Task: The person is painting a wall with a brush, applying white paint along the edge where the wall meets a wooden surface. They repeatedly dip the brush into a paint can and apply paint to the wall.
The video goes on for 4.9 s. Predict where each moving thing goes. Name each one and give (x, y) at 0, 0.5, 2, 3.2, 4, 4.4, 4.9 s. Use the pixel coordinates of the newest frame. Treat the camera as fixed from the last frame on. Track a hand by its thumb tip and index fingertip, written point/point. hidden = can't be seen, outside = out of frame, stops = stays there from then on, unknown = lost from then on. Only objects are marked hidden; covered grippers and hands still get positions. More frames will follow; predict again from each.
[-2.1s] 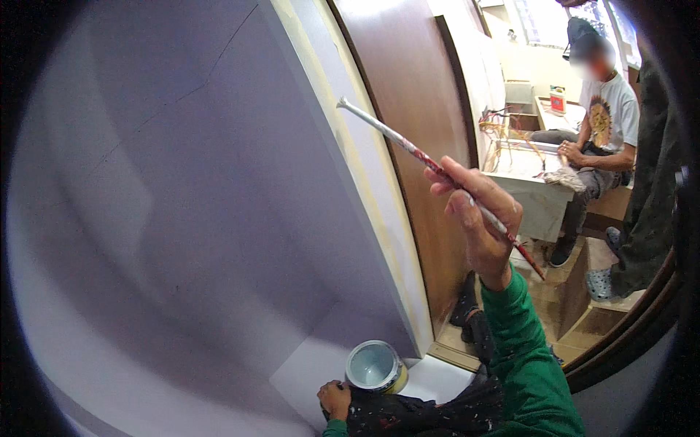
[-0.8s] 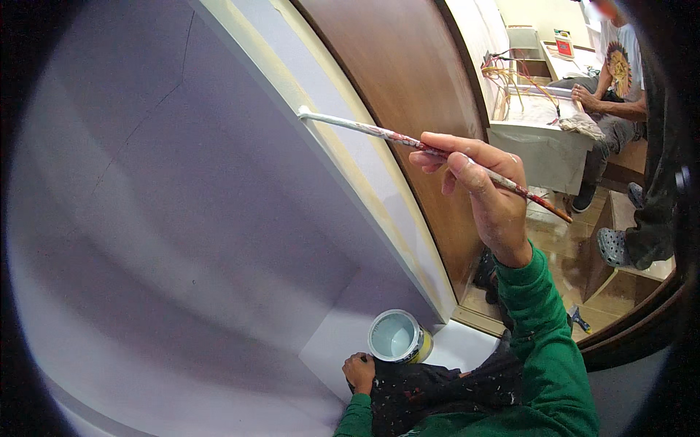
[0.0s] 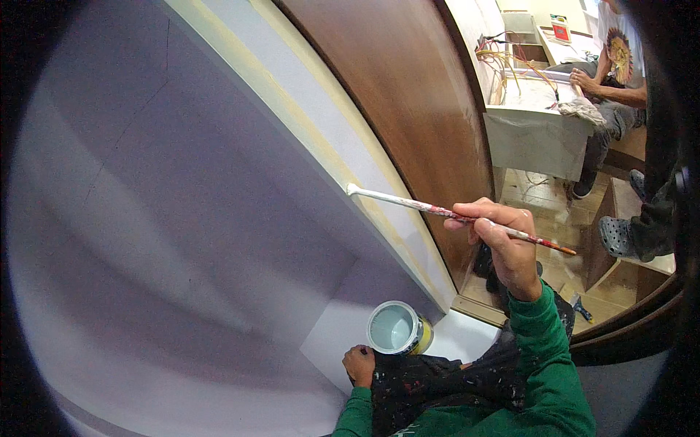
thin red paintbrush: (462, 217) (447, 206) (466, 274) (454, 345) (462, 333) (467, 335) (471, 337)
right hand: (479, 221)/(454, 204) (465, 215)/(442, 197) (483, 284)/(468, 271) (457, 349)/(449, 343) (463, 328)/(461, 329) (471, 329)/(469, 330) (469, 336)/(466, 336)

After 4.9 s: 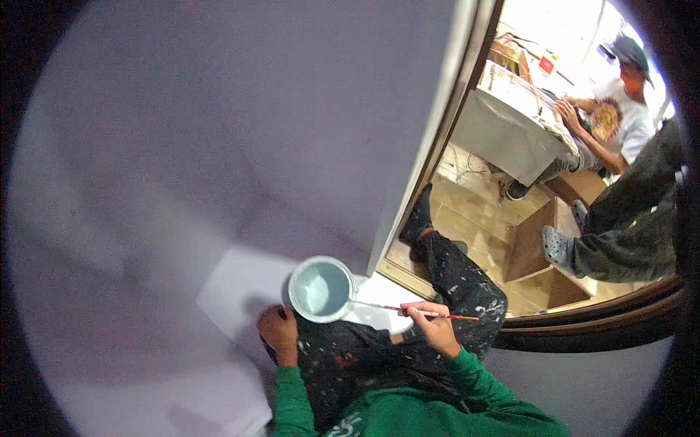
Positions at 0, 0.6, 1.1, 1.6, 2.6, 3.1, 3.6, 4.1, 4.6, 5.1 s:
thin red paintbrush: (413, 311) (447, 296) (450, 297) (453, 297) (451, 285) (454, 282) (464, 278) (501, 279) (502, 284) (605, 280)
left hand: (286, 309)/(281, 312) (283, 332)/(245, 326) (305, 353)/(268, 344) (289, 346)/(259, 334) (247, 327)/(246, 326) (194, 304)/(192, 291) (247, 310)/(251, 303) (305, 307)/(312, 306) (285, 297)/(292, 296) (282, 319)/(269, 314)
right hand: (413, 309)/(407, 308) (447, 293)/(442, 294) (450, 294)/(445, 294) (452, 294)/(446, 292) (453, 279)/(447, 280) (456, 280)/(448, 277) (465, 276)/(461, 260) (508, 275)/(494, 257) (510, 282)/(494, 264) (608, 278)/(598, 249)

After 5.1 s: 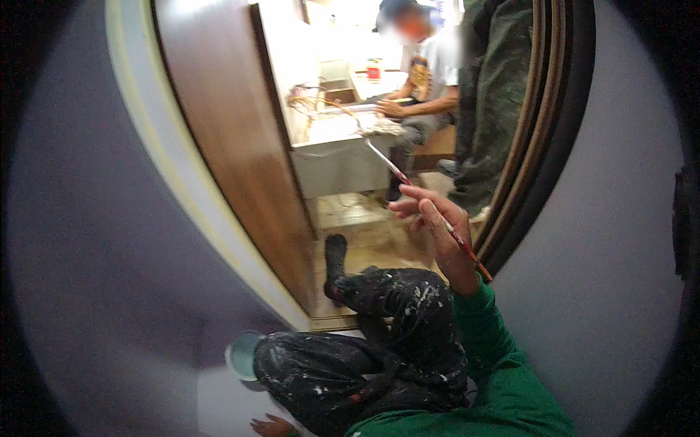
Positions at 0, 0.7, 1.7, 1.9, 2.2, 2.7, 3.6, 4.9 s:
thin red paintbrush: (429, 205) (413, 183) (405, 243) (398, 223) (387, 212) (368, 227) (369, 246) hidden
open paint can with yellow label: (245, 356) (245, 356) (245, 356) (245, 356) (245, 356) (242, 374) (214, 409) hidden
left hand: (270, 410)/(259, 413) (282, 400)/(264, 395) (281, 431)/(262, 433) (279, 431)/(260, 434) (250, 418)/(248, 422) (248, 393)/(236, 390) (225, 434)/(217, 431) unknown
right hand: (424, 202)/(404, 191) (392, 181)/(392, 176) (412, 253)/(402, 257) (392, 232)/(390, 234) (374, 219)/(374, 221) (356, 233)/(361, 233) (357, 251)/(367, 259) (159, 276)/(179, 335)

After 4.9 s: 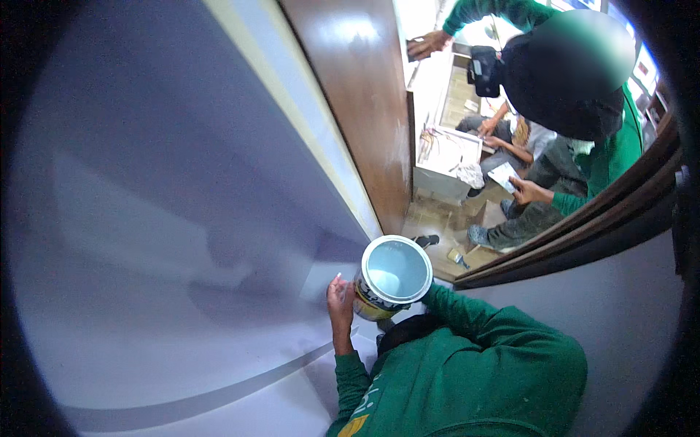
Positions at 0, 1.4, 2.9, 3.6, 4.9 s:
open paint can with yellow label: (392, 276) hidden (300, 318) (289, 310) (303, 293)
right hand: (381, 270)/(376, 277) (366, 266)/(371, 272) unknown

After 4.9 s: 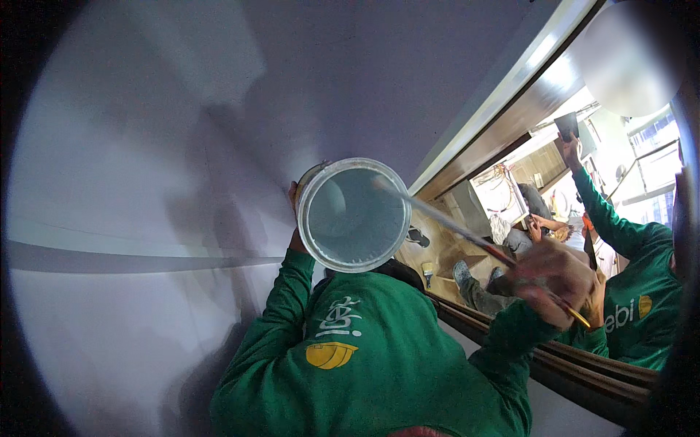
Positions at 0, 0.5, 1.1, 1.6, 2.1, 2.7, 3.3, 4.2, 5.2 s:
thin red paintbrush: (487, 247) (410, 239) (413, 242) (489, 212) (501, 217) (504, 212) (480, 219) (515, 201) (486, 175)
open paint can with yellow label: (352, 215) (376, 219) (376, 224) (337, 190) (338, 192) (335, 192) (317, 192) (297, 234) (286, 260)
left hand: (295, 193)/(325, 182) (304, 186)/(334, 176) (305, 188)/(336, 179) (295, 191)/(326, 180) (295, 184)/(328, 174) (292, 190)/(326, 180) (298, 189)/(335, 183) (294, 209)/(323, 191) (294, 232)/(324, 215)
right hand: (517, 295)/(520, 270) (409, 248)/(401, 234) (421, 249)/(409, 238) (527, 233)/(519, 218) (542, 234)/(535, 220) (537, 220)/(528, 211) (506, 226)/(497, 218) (544, 208)/(537, 199) (503, 183)/(497, 175)

